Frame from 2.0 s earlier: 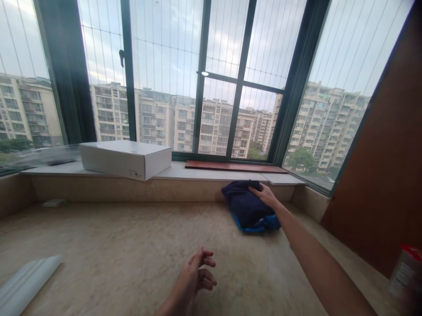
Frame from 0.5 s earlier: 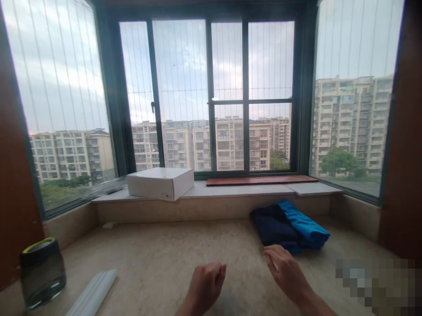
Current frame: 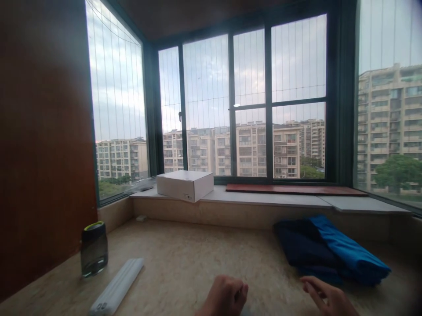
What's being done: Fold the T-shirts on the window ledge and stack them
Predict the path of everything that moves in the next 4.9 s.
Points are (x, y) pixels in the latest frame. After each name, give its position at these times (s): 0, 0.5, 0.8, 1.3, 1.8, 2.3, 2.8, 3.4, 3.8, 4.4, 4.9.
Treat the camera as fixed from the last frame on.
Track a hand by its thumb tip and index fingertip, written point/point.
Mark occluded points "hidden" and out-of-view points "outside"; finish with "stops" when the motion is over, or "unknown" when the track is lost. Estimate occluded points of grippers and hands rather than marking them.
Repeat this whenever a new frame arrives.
bright blue T-shirt with white print: (349, 250) (349, 250) (349, 250) (345, 242) (265, 272) (280, 283) (284, 296) (292, 296) (277, 290) (223, 279) (191, 250)
left hand: (246, 285)/(238, 308) (249, 290)/(243, 311) (248, 287)/(241, 303) (255, 288)/(253, 299) (266, 287)/(261, 275) (248, 262)/(249, 265) (279, 303)/(276, 297) (239, 255)/(236, 273) (220, 243)/(221, 244) (165, 218)/(170, 215) (187, 255)/(185, 257)

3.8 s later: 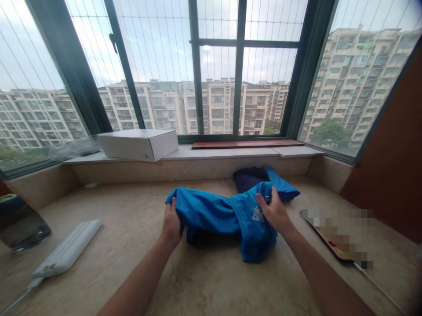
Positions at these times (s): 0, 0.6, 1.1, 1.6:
navy T-shirt: (249, 178) (249, 178) (244, 189) (211, 168)
bright blue T-shirt with white print: (221, 219) (172, 223) (143, 207) (127, 217)
left hand: (177, 196)/(180, 197) (99, 181)/(110, 178) (142, 212)/(141, 214) (203, 218)/(191, 186)
right hand: (258, 195)/(267, 185) (216, 191)/(218, 199) (245, 189)/(249, 188) (226, 137)/(232, 145)

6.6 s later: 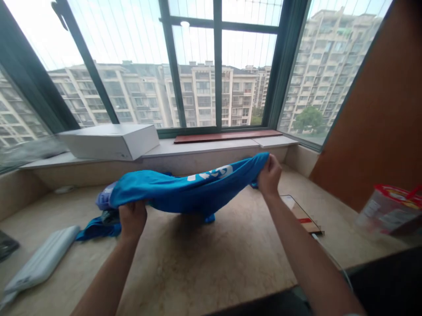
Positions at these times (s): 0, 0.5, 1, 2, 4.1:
bright blue T-shirt with large white logo: (188, 189) (153, 176) (131, 218) (131, 218) hidden
royal blue gradient T-shirt with lettering: hidden (247, 174) (248, 175) (180, 246) (123, 230)
turquoise T-shirt: hidden hidden hidden (239, 189) (212, 224)
right hand: (264, 153)/(257, 161) (222, 132)/(224, 130) (247, 161)/(247, 158) (177, 229)/(179, 217) unknown

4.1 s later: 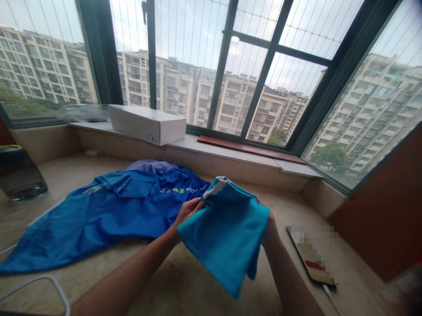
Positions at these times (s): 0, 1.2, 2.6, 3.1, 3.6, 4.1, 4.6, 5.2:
turquoise T-shirt: (226, 233) (232, 217) (224, 230) (165, 202) (115, 178) stops
purple T-shirt with pink stripes: hidden (214, 199) hidden (217, 212) (224, 236) (224, 239) (195, 255) (182, 297)
left hand: (207, 204)/(208, 207) (223, 216)/(222, 207) unknown

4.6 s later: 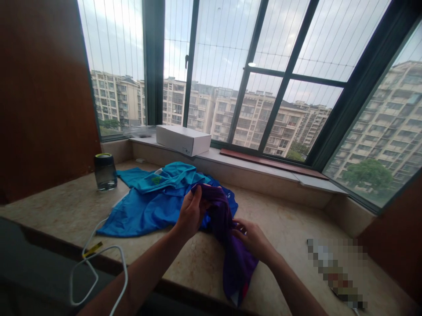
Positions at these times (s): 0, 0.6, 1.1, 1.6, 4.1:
purple T-shirt with pink stripes: (228, 237) (224, 254) (198, 222) hidden hidden
left hand: (202, 185)/(208, 186) (190, 221)/(196, 228) (158, 270)/(171, 252) (149, 264)/(156, 264) unknown
right hand: (231, 232)/(229, 220) (242, 236)/(234, 239) unknown

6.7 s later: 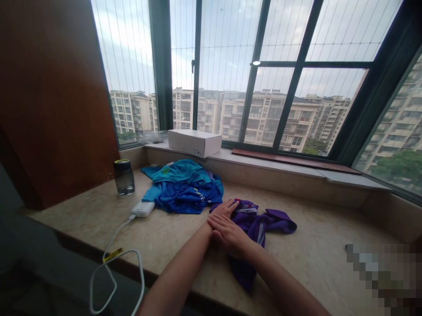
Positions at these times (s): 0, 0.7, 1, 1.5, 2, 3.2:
purple T-shirt with pink stripes: (254, 233) (248, 232) (244, 207) (269, 216) (307, 223) hidden
left hand: (238, 214)/(246, 204) (226, 193)/(230, 191) (210, 178)/(205, 167) (258, 200)/(261, 176) (266, 236)/(267, 231) (266, 207)/(256, 172)
right hand: (212, 233)/(206, 220) (262, 242)/(257, 234) (288, 213)/(283, 206) (277, 193)/(269, 191) (375, 137)/(374, 137) unknown

